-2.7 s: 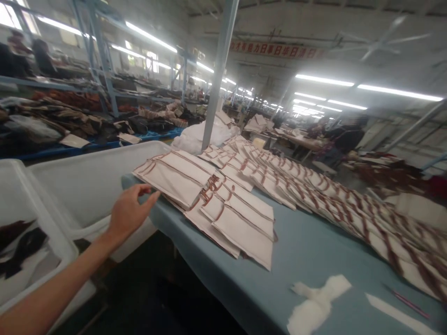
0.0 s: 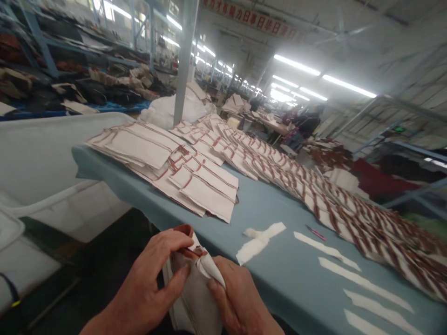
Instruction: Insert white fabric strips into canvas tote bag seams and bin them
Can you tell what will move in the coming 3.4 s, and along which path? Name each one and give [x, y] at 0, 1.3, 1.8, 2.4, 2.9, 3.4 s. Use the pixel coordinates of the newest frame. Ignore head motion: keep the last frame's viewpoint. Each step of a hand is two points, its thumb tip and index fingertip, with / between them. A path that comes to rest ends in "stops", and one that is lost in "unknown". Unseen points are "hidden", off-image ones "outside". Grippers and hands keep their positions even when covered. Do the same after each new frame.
cream canvas tote bag with brown lining: [192, 288] [194, 334] outside [185, 330] outside outside
left hand: [184, 256]/[195, 245] outside outside [182, 334]/outside outside [214, 330]/outside
right hand: [204, 281]/[200, 283] outside outside outside outside [215, 332]/outside

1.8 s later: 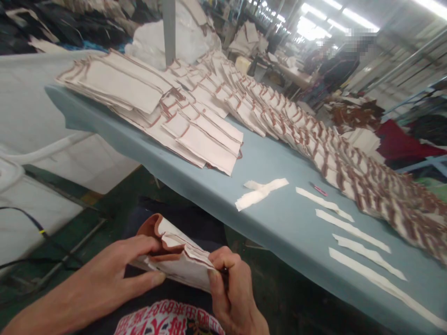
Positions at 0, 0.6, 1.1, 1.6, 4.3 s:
cream canvas tote bag with brown lining: [178, 256] [179, 252] [199, 262] [206, 261] hidden
left hand: [160, 268]/[168, 257] [177, 255]/[177, 272] [203, 257]/[200, 275] [207, 253]/[201, 271] unknown
right hand: [215, 272]/[209, 273] [205, 269]/[202, 277] [194, 259]/[206, 260] [206, 254]/[210, 258] [240, 181]/[248, 191]

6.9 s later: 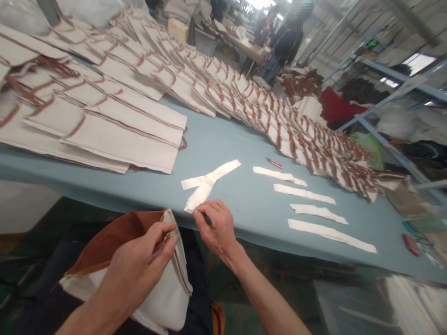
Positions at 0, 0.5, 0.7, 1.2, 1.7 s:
cream canvas tote bag with brown lining: [136, 270] [153, 264] [152, 262] stops
left hand: [173, 236]/[174, 232] [186, 217]/[189, 209] [183, 218]/[187, 205] [187, 214]/[190, 209] [185, 217]/[191, 212]
right hand: [195, 210]/[193, 218] [201, 207]/[197, 215] [204, 203]/[200, 212] [201, 203]/[199, 210] [205, 195]/[205, 204]

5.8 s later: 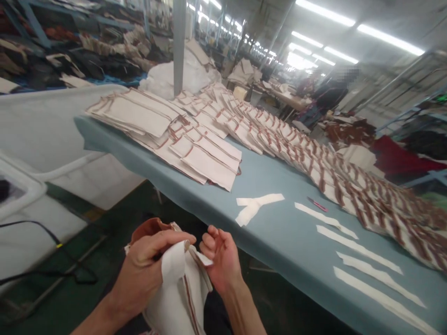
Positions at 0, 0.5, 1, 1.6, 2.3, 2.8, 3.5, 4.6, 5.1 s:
cream canvas tote bag with brown lining: hidden [179, 294] [192, 290] [166, 290] [173, 289] [170, 284] [173, 284] [172, 281] [176, 282]
white fabric strip: [180, 258] [189, 267] [197, 266] [191, 269] [213, 276] [186, 291] [195, 272] stops
right hand: [214, 226]/[211, 231] [199, 265]/[188, 251] [196, 256]/[195, 268] [194, 254]/[189, 272] [213, 262]/[213, 284] [183, 292]/[190, 311] [182, 271]/[190, 282] [180, 267]/[189, 276] [183, 265]/[192, 273]

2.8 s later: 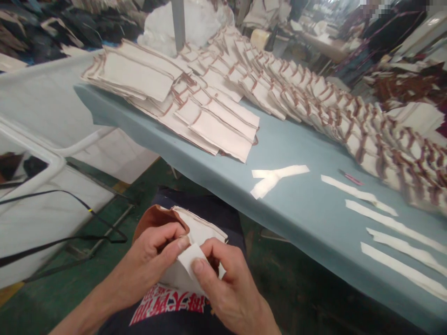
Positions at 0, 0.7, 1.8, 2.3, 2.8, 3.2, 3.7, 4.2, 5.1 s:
cream canvas tote bag with brown lining: [180, 251] [182, 252] [182, 248] [186, 250] [189, 250] [191, 255] [179, 255] [180, 269] [185, 257]
white fabric strip: [196, 259] [205, 242] [203, 242] [206, 242] [207, 241] [207, 263] [208, 264] [212, 275] [200, 268]
left hand: [188, 234]/[175, 259] [196, 229]/[184, 255] [196, 229]/[177, 254] [201, 228]/[181, 250] [195, 240]/[194, 250] [189, 243]/[191, 257] [191, 245]/[194, 259] [182, 235]/[191, 251] [171, 226]/[189, 239]
right hand: [194, 260]/[202, 276] [191, 241]/[201, 250] [189, 236]/[200, 244] [192, 234]/[203, 242] [194, 234]/[205, 243] [182, 243]/[201, 246] [198, 235]/[202, 242] [174, 259]/[180, 227] [193, 231]/[201, 239]

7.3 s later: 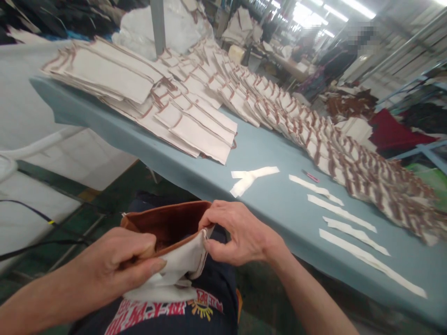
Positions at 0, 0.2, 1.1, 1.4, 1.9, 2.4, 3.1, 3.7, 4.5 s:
cream canvas tote bag with brown lining: [168, 253] [167, 248] [166, 239] [165, 239] [167, 234] [175, 225] [194, 252] [191, 246] [179, 247]
white fabric strip: [199, 256] [195, 251] [190, 227] [202, 234] [202, 234] [173, 278] [183, 192] [205, 185] [192, 203]
left hand: [158, 252]/[126, 271] [158, 227]/[128, 243] [187, 204]/[163, 220] [192, 204]/[169, 219] [186, 229]/[177, 232] [185, 231]/[174, 240] [179, 226]/[159, 243] [184, 219]/[169, 238] [186, 230]/[174, 247]
right hand: [205, 244]/[202, 238] [204, 225]/[204, 221] [174, 220]/[190, 227] [183, 215]/[197, 233] [192, 213]/[193, 232] [188, 265]/[195, 279] [178, 196]/[189, 211] [194, 190]/[207, 204] [189, 207]/[196, 222]

